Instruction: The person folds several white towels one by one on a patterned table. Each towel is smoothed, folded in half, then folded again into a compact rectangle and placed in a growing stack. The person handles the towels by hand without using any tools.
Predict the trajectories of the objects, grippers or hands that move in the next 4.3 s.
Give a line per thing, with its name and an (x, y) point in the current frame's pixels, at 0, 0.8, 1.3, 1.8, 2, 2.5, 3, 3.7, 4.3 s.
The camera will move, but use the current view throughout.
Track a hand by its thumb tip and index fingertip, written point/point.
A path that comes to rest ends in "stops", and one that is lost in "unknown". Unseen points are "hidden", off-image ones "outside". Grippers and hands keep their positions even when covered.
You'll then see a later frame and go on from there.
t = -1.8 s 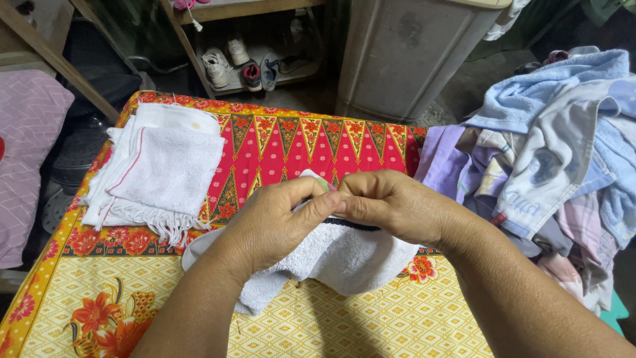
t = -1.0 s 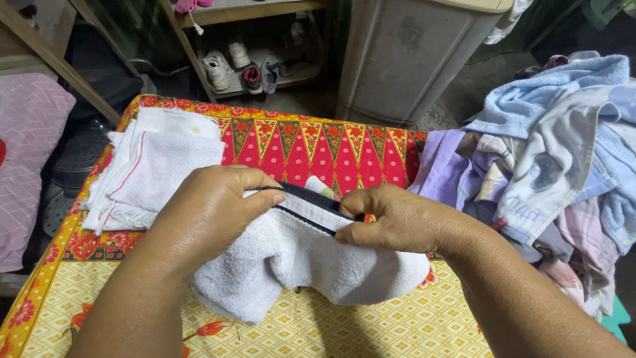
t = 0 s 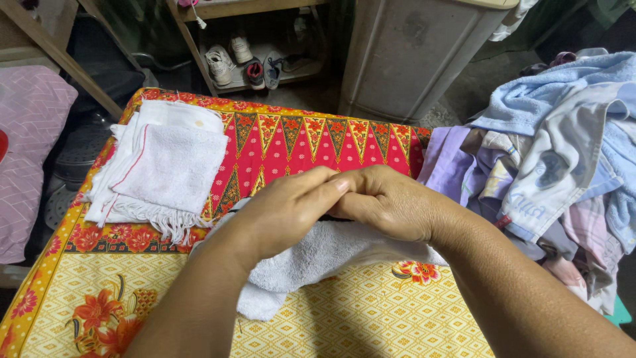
white towel with dark striped edge: (313, 255) (293, 246) (308, 261) (311, 242) (314, 243) (314, 248) (279, 233) (266, 225) (264, 233)
left hand: (339, 183)/(337, 190) (266, 194)/(261, 208) (333, 218)/(322, 186) (328, 181)/(324, 177) (329, 182)/(328, 180) (327, 190)/(328, 193) (217, 150)/(232, 148) (200, 155)/(217, 154) (163, 169)/(170, 164)
right hand: (332, 205)/(326, 213) (366, 207)/(363, 217) (342, 208)/(332, 207) (338, 173)/(342, 179) (338, 177)/(337, 175) (340, 203)/(332, 197) (352, 199)/(350, 197) (374, 215)/(370, 194) (396, 174)/(378, 175)

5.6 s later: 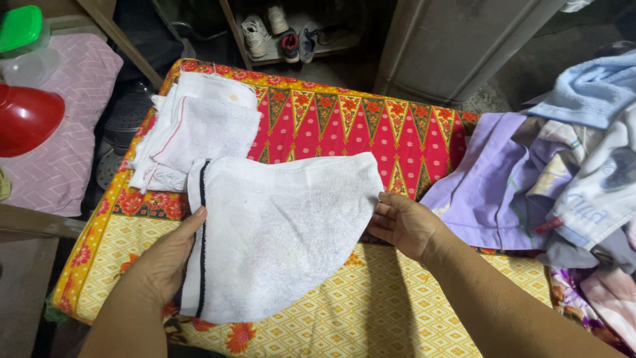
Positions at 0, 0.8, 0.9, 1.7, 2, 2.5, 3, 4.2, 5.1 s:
white towel with dark striped edge: (278, 229) (260, 222) (260, 223) (272, 211) (273, 219) (294, 208) (298, 208) (293, 218) (290, 218)
left hand: (204, 210)/(221, 218) (181, 173)/(193, 167) (185, 171)/(200, 165) (180, 157)/(197, 154) (207, 207)/(220, 211) (195, 164)/(214, 167) (204, 157)/(212, 160) (227, 195)/(215, 195) (225, 180)/(217, 182)
right hand: (382, 194)/(373, 198) (390, 170)/(378, 181) (375, 185)/(360, 195) (398, 171)/(375, 176) (371, 198)/(354, 205) (407, 169)/(380, 169) (425, 157)/(416, 169) (377, 227)/(373, 214) (383, 239)/(379, 229)

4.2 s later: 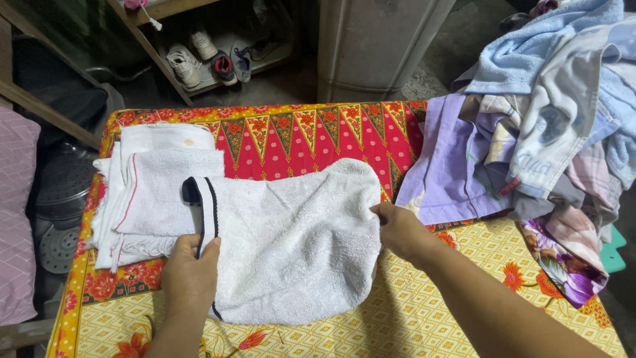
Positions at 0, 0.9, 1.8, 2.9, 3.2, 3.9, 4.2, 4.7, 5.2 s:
white towel with dark striped edge: (290, 244) (289, 245) (297, 236) (308, 165) (319, 222) (317, 239) (315, 241) (318, 247) (322, 245)
left hand: (217, 242)/(204, 245) (213, 228)/(204, 232) (187, 226)/(197, 217) (188, 179)/(184, 147) (223, 260)/(232, 252) (246, 264)/(245, 249) (251, 279)/(252, 269) (240, 277)/(217, 273) (292, 223)/(268, 194)
right hand: (372, 226)/(364, 215) (380, 236)/(373, 228) (417, 181)/(406, 188) (446, 132)/(431, 110) (428, 175)/(405, 180) (400, 211)/(391, 204) (390, 219)/(383, 225) (384, 209)/(376, 216) (370, 198)/(361, 204)

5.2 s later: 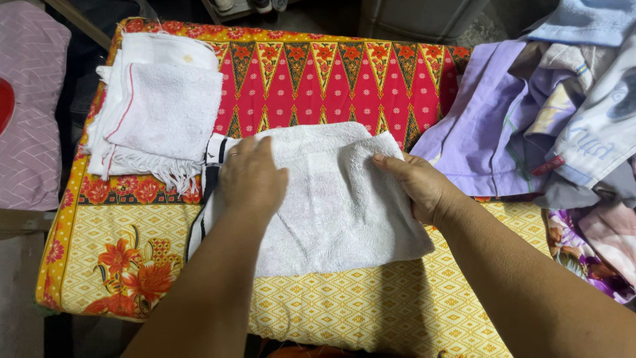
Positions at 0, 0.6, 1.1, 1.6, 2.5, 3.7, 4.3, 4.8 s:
white towel with dark striped edge: (313, 202) (325, 208) (324, 212) (326, 214) (328, 202) (306, 201) (312, 203) (316, 205)
left hand: (285, 173)/(264, 138) (352, 142)/(331, 122) (370, 136)/(369, 143) (378, 131)/(343, 134) (378, 121)/(371, 83) (384, 157)/(381, 145) (386, 152)/(381, 142) (385, 133)/(372, 122)
right hand: (376, 159)/(366, 165) (371, 170)/(363, 172) (370, 176)/(362, 177) (375, 175)/(366, 176) (390, 149)/(384, 147) (397, 153)/(384, 125) (399, 137)/(399, 134) (403, 137)/(390, 105)

